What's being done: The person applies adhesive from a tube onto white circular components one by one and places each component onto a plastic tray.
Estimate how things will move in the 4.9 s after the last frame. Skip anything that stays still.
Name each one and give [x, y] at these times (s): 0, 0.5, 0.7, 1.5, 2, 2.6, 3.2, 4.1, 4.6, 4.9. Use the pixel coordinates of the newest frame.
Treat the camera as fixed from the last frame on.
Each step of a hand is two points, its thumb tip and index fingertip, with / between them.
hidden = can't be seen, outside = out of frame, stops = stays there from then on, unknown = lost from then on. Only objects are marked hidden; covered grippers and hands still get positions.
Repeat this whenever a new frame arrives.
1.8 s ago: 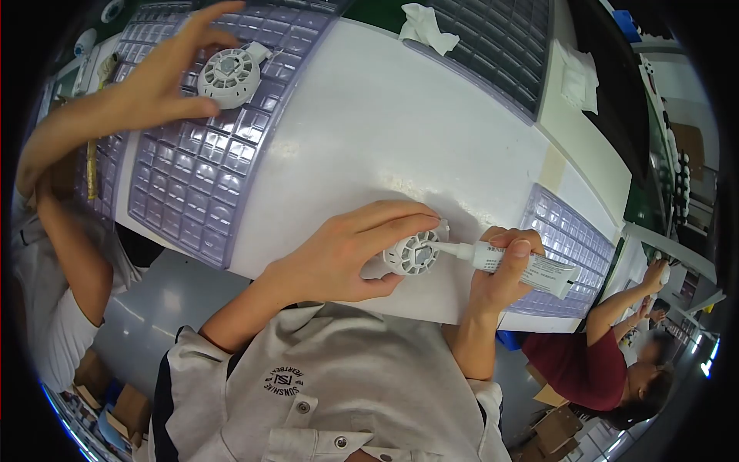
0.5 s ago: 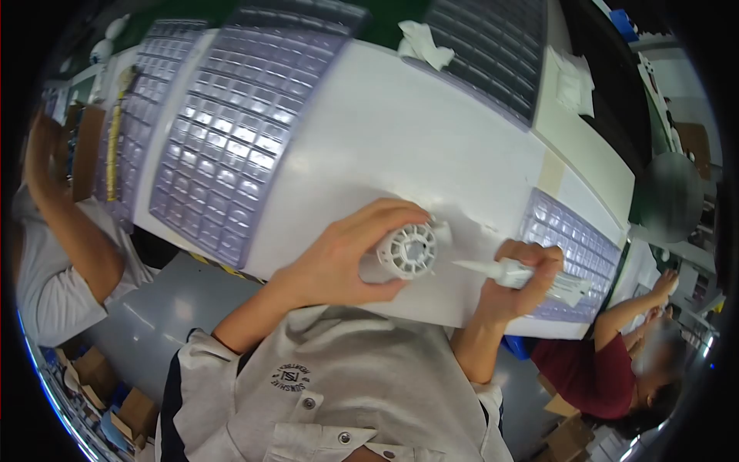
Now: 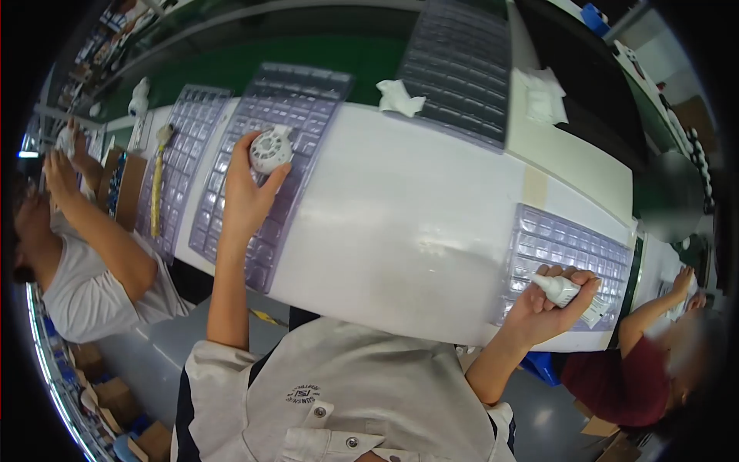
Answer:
white adhesive tube: [566, 293] [585, 368] [578, 385] [572, 360] [569, 370] [568, 383] [572, 385] [478, 259] [466, 256] [463, 256]
white circular component: hidden hidden hidden hidden hidden [600, 256] [590, 246] [383, 267] stops
left hand: [286, 167]/[261, 133] [480, 289]/[503, 283] outside outside [453, 325]/[478, 355] [533, 261]/[542, 245] [588, 259]/[592, 230] [377, 288]/[397, 247] stops
right hand: [599, 287]/[577, 283] [605, 360]/[589, 359] [599, 377]/[585, 376] [596, 354]/[581, 350] [587, 366]/[577, 360] [586, 380]/[575, 374] [591, 383]/[579, 377] [474, 235]/[464, 248] [460, 232]/[459, 248] [457, 231]/[457, 248]

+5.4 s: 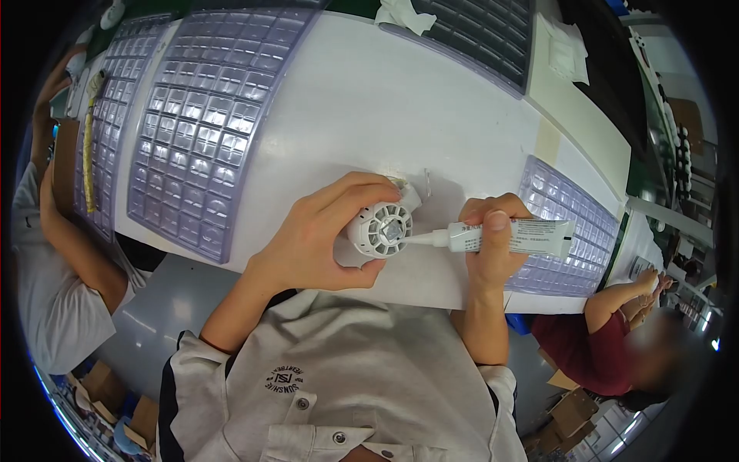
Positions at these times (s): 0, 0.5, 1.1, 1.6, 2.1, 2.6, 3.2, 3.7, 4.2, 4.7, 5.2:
white adhesive tube: [497, 237] [498, 235] [522, 240] [577, 280] [601, 368] [606, 345] [511, 236] [506, 230] [518, 233] [510, 242] [509, 241]
white circular component: [381, 228] [381, 227] [369, 233] [206, 102] [244, 116] [244, 116] hidden hidden hidden hidden hidden
white circular component: hidden hidden hidden [573, 196] [573, 196] [544, 229] [399, 236] [399, 234] [398, 233] [398, 230] [356, 204]
left hand: [378, 253]/[399, 198] [377, 252]/[399, 196] [364, 257]/[378, 190] [228, 116]/[179, 85] [568, 241]/[575, 183] [540, 261]/[558, 207] [389, 256]/[424, 203] [387, 257]/[422, 202] [387, 257]/[419, 204] [386, 253]/[417, 199] unknown
right hand: [496, 211]/[485, 222] [489, 206]/[481, 218] [552, 218]/[522, 223] [621, 273]/[590, 272] [623, 372]/[610, 368] [631, 339]/[613, 338] [514, 204]/[498, 220] [510, 199]/[495, 217] [528, 203]/[509, 220] [509, 218]/[491, 226] [505, 216]/[488, 224]

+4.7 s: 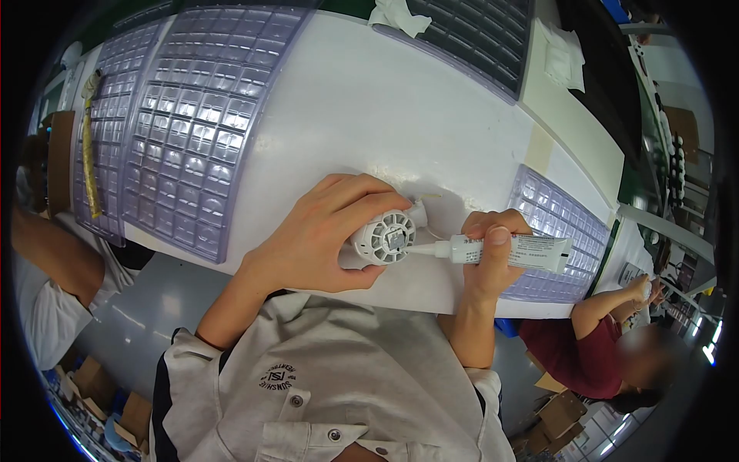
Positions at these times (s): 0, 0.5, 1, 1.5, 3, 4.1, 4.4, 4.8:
white adhesive tube: [497, 251] [495, 250] [543, 260] [600, 362] [489, 240] [497, 244] [489, 245] [486, 244]
white circular component: [385, 237] [343, 211] [286, 175] [222, 107] hidden hidden hidden hidden
white circular component: hidden hidden [566, 206] [566, 206] [375, 240] stops
right hand: [496, 228]/[478, 234] [492, 226]/[475, 232] [580, 251]/[550, 249] [627, 359]/[610, 354] [492, 211]/[477, 223] [505, 212]/[486, 229] [486, 215]/[470, 229] [481, 212]/[474, 231]

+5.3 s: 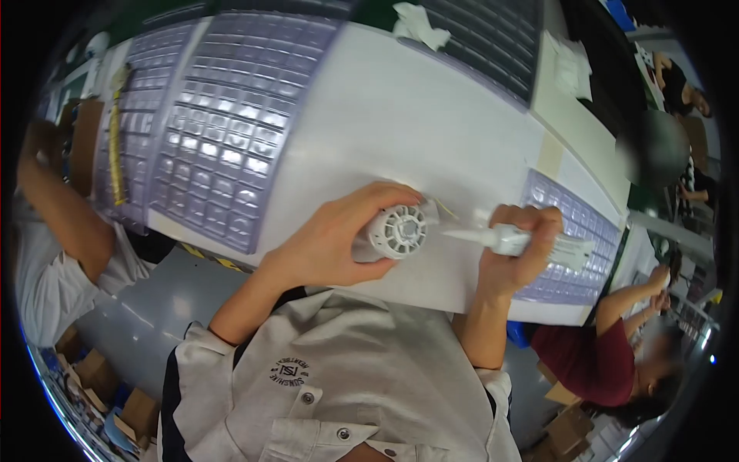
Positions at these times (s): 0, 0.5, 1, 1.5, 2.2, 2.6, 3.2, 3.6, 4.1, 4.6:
white adhesive tube: [525, 244] [574, 268] [566, 346] [555, 356] [558, 319] [561, 346] [559, 352] [559, 349] [554, 378] [580, 375]
white circular component: [398, 230] [243, 98] [261, 109] [261, 109] hidden hidden hidden hidden hidden hidden
white circular component: hidden hidden hidden hidden hidden hidden hidden hidden [610, 242] [578, 259]
left hand: [389, 255]/[411, 198] [267, 121]/[229, 73] [490, 273]/[519, 238] [496, 310]/[556, 264] [530, 177]/[525, 195] [519, 152]/[516, 179] [522, 157]/[520, 183] [528, 168]/[523, 190] [595, 249]/[602, 224] [564, 281]/[588, 239]
right hand: [555, 225]/[528, 232] [610, 261]/[587, 259] [584, 341]/[571, 339] [568, 353]/[558, 349] [566, 333]/[569, 304] [562, 372]/[576, 329] [558, 382]/[572, 342] [560, 380]/[573, 342] [556, 397]/[566, 374] [591, 385]/[588, 370]

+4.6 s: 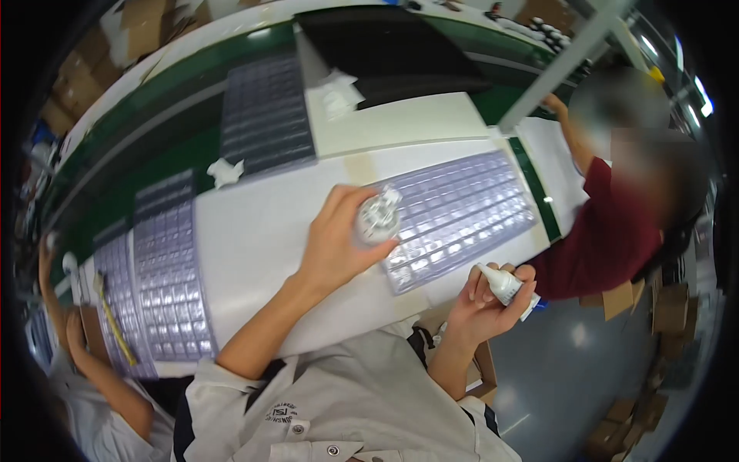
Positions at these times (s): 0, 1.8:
white adhesive tube: [509, 290] [305, 254]
white circular component: [378, 218] [257, 289]
left hand: [390, 241]/[374, 199] [270, 308]/[256, 267]
right hand: [538, 287]/[512, 279] [292, 240]/[304, 249]

